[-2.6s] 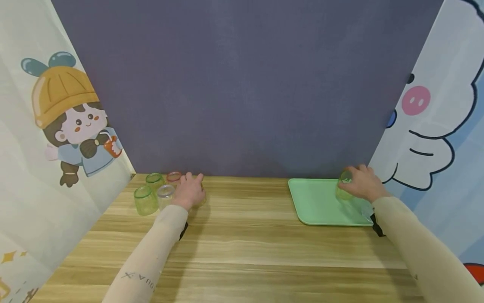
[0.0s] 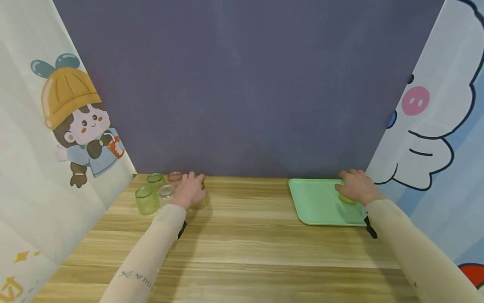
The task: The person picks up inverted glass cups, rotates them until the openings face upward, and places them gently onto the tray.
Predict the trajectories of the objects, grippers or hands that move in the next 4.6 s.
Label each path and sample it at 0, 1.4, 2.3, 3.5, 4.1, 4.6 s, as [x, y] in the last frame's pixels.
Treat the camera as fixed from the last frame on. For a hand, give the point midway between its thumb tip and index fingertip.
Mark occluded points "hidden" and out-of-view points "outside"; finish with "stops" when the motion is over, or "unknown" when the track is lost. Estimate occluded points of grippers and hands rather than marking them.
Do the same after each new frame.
yellow-green glass cup: [348, 195] [355, 214] stops
amber glass cup: [203, 192] [202, 202] [208, 206] [221, 208] [225, 211] [230, 215]
left hand: [205, 183] [204, 195] [208, 195] [214, 196] [218, 199] [223, 202]
right hand: [341, 180] [311, 209] [293, 212] [274, 213] [268, 211] [261, 211]

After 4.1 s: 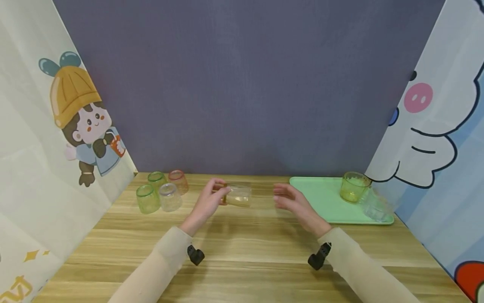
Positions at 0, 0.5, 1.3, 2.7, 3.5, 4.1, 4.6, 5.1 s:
amber glass cup: [237, 196] [242, 199] [250, 203] [255, 206] [267, 214] [277, 216] [286, 214] [292, 208]
left hand: [230, 186] [235, 188] [243, 192] [246, 201] [234, 200] [213, 192] [198, 191] [188, 186]
right hand: [277, 192] [270, 192] [266, 196] [266, 199] [269, 209] [279, 209] [286, 206] [291, 201]

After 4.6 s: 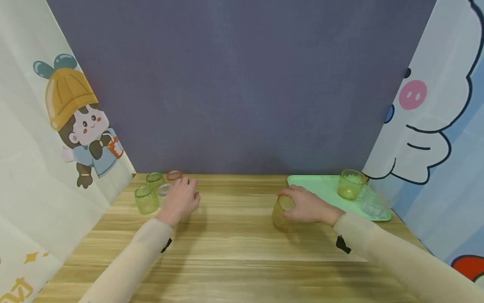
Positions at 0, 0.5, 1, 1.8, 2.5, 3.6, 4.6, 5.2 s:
yellow-green glass cup: [351, 184] [351, 184] [351, 184] [351, 184] [351, 184] [355, 159] [359, 178] [360, 180]
amber glass cup: [284, 213] [289, 206] [297, 197] [310, 183] [319, 182] [328, 178] [337, 192] [341, 195]
left hand: [196, 191] [186, 187] [177, 184] [177, 182] [177, 182] [181, 180] [175, 184] [171, 185]
right hand: [284, 204] [289, 200] [296, 192] [309, 179] [319, 178] [327, 173] [336, 185] [341, 187]

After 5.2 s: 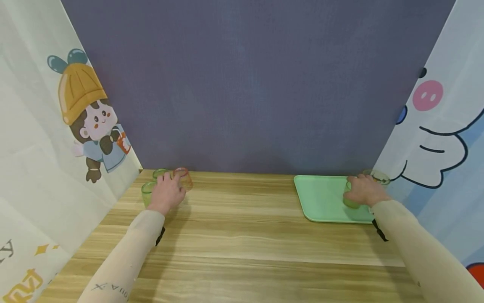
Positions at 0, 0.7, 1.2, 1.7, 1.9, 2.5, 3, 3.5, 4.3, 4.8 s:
amber glass cup: [352, 194] [356, 194] [357, 193] [356, 193] [356, 195] [360, 189] [363, 183] stops
clear glass cup: hidden hidden hidden hidden hidden [189, 194] [201, 192] [214, 192] [225, 193] [229, 194]
left hand: [181, 182] [183, 181] [182, 182] [181, 183] [182, 183] [190, 178] [202, 179] [213, 180] [221, 182] [223, 185]
right hand: [351, 187] [356, 187] [356, 188] [355, 186] [352, 187] [338, 183] [329, 186] [319, 187] [306, 191] [298, 193]

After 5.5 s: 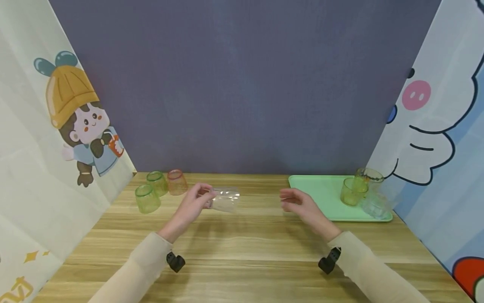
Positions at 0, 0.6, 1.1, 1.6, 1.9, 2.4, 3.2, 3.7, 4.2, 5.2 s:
clear glass cup: [225, 199] [234, 201] [240, 200] [245, 202] [248, 204] [253, 204] [259, 207] [261, 209] [267, 213] [280, 213]
left hand: [215, 191] [224, 193] [229, 194] [234, 196] [238, 197] [244, 196] [248, 199] [241, 205] [231, 203] [203, 193]
right hand: [283, 199] [276, 198] [272, 197] [268, 199] [266, 200] [268, 198] [271, 202] [273, 204] [276, 208] [285, 206]

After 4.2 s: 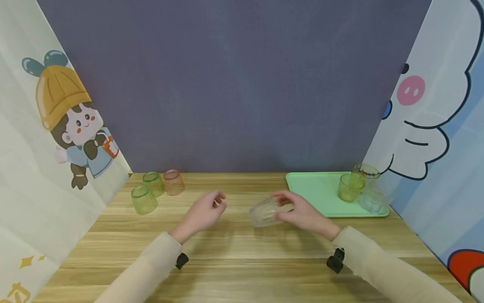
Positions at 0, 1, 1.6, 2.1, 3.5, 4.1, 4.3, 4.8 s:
clear glass cup: [265, 212] [278, 212] [288, 209] [298, 204] [320, 198] [332, 199] [335, 200] [342, 200]
left hand: [228, 203] [200, 194] [185, 190] [180, 184] [156, 185] [151, 188] [150, 188] [148, 190]
right hand: [274, 206] [283, 205] [292, 201] [301, 197] [319, 191] [330, 193] [334, 193] [340, 192]

